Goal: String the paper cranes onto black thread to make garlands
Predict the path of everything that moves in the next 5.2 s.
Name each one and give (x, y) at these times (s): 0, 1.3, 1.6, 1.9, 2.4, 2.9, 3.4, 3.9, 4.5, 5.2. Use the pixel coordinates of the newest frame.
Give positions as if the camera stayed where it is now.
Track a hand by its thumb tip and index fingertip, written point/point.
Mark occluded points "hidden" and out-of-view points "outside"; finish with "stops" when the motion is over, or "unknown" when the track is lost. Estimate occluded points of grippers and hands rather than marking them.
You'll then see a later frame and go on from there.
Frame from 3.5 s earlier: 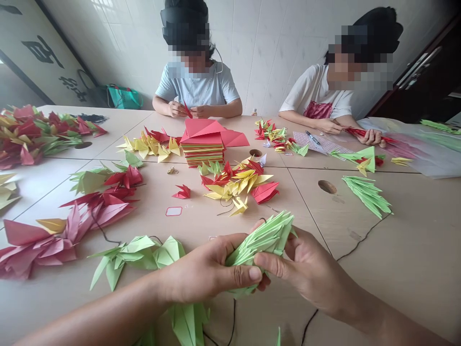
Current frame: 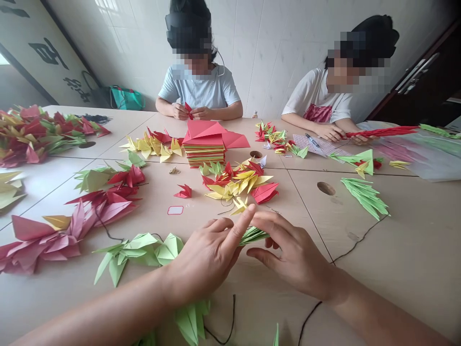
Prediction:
bunch of folded green paper cranes: (251, 235) (244, 231) (243, 234) (242, 234) (243, 224) (244, 224) (243, 226) (245, 240) (246, 251) (250, 260)
left hand: (237, 244)/(252, 206) (240, 245)/(245, 201) (226, 244)/(246, 206) (225, 247)/(249, 207) (226, 233)/(232, 190) (227, 220)/(231, 191) (234, 227)/(237, 195) (245, 239)/(242, 207) (249, 253)/(250, 217) (258, 270)/(256, 214)
right hand: (254, 249)/(247, 224) (251, 234)/(243, 229) (251, 239)/(243, 234) (253, 238)/(243, 236) (257, 228)/(247, 223) (257, 228)/(249, 222) (257, 229)/(248, 223) (251, 241)/(245, 243) (252, 256)/(238, 246) (238, 266)/(231, 244)

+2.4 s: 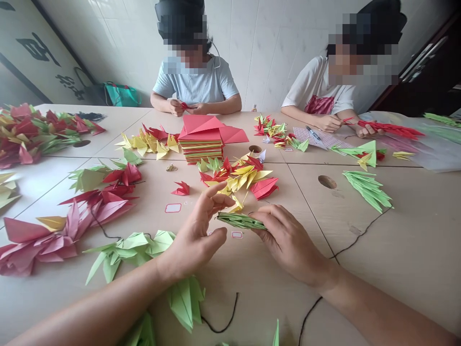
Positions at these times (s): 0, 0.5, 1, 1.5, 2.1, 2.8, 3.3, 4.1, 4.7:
bunch of folded green paper cranes: (241, 221) (241, 221) (240, 224) (243, 237) (245, 249) (248, 259) (240, 252) (329, 200) (364, 180)
left hand: (224, 230)/(229, 186) (224, 218)/(228, 188) (231, 224)/(234, 191) (244, 236)/(240, 204) (248, 250)/(249, 213) (257, 267)/(254, 210) (218, 212)/(221, 185) (231, 213)/(226, 193) (234, 216)/(233, 199)
right hand: (255, 225)/(246, 219) (256, 224)/(247, 218) (255, 226)/(247, 220) (250, 238)/(244, 239) (251, 252)/(237, 243) (237, 263)/(230, 241) (241, 244)/(237, 236) unknown

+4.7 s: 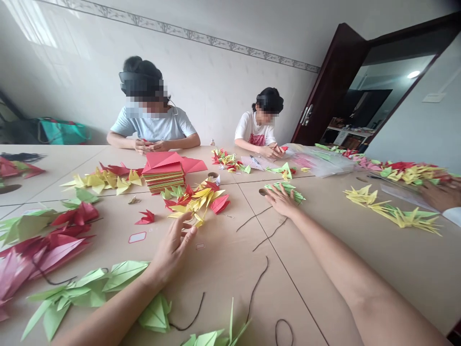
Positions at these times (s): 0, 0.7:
bunch of folded green paper cranes: (281, 188) (283, 175)
left hand: (194, 226)/(195, 216) (209, 236)/(204, 219)
right hand: (267, 198)/(268, 190) (263, 192)/(261, 183)

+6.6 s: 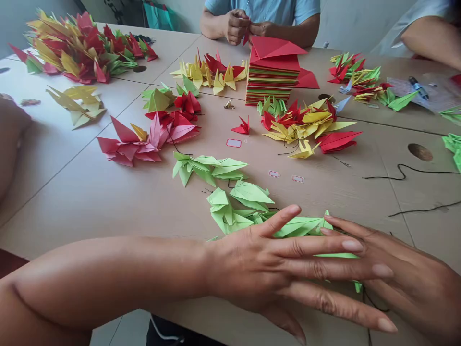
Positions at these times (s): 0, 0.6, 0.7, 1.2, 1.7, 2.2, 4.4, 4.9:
left hand: (305, 334)/(364, 318) (311, 319)/(381, 319) (311, 316)/(381, 319) (310, 306)/(386, 327) (306, 305)/(378, 326) (311, 309)/(380, 333) unknown
right hand: (352, 260)/(333, 227) (356, 265)/(331, 235) (352, 270)/(330, 236) (365, 288)/(344, 254) (372, 288)/(348, 257) (373, 297)/(351, 269) unknown

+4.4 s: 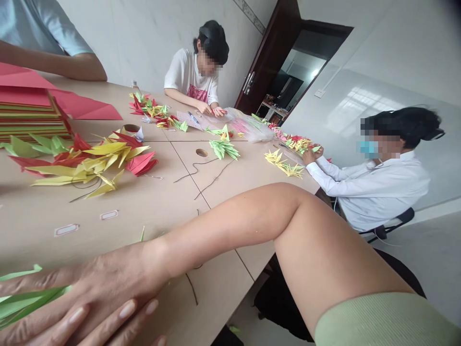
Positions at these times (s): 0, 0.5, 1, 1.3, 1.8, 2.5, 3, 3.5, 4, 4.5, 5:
green crane garland on black thread: hidden hidden hidden hidden (72, 278) (22, 260) outside (10, 283) (14, 290) (4, 301) (25, 290)

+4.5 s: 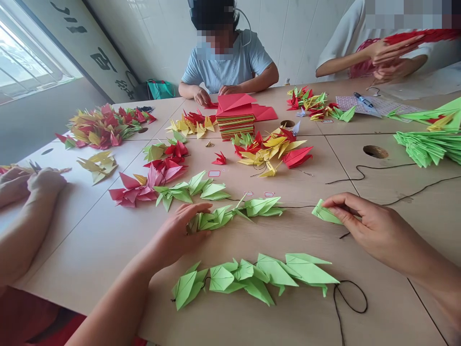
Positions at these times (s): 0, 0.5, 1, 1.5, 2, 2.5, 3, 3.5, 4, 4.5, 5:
green crane garland on black thread: (232, 212) (237, 212) (242, 210) (251, 207) (241, 212) (237, 217) (238, 219) (233, 218) (232, 222) (246, 220) (239, 222)
green crane garland on black thread: (190, 190) (190, 190) (190, 190) (190, 190) (190, 190) (190, 190) (190, 190) (190, 190) (190, 190) (190, 190) (177, 187)
left hand: (207, 229)/(209, 207) (218, 225)/(220, 201) (231, 230)/(236, 208) (261, 235)/(254, 210) (281, 240)/(278, 210) (311, 245)/(315, 211) (311, 237)/(309, 214) (301, 228)/(295, 206) (294, 234)/(290, 216) (256, 198)/(260, 181) (199, 165)/(194, 165)
right hand: (338, 208)/(326, 210) (329, 212)/(321, 214) (329, 212)/(318, 214) (331, 214)/(317, 216) (329, 216)/(316, 219) (326, 224)/(319, 232) (321, 226)/(311, 208) (332, 216)/(323, 230) (394, 200)/(378, 227) (313, 223)/(310, 221) (308, 226)/(303, 223)

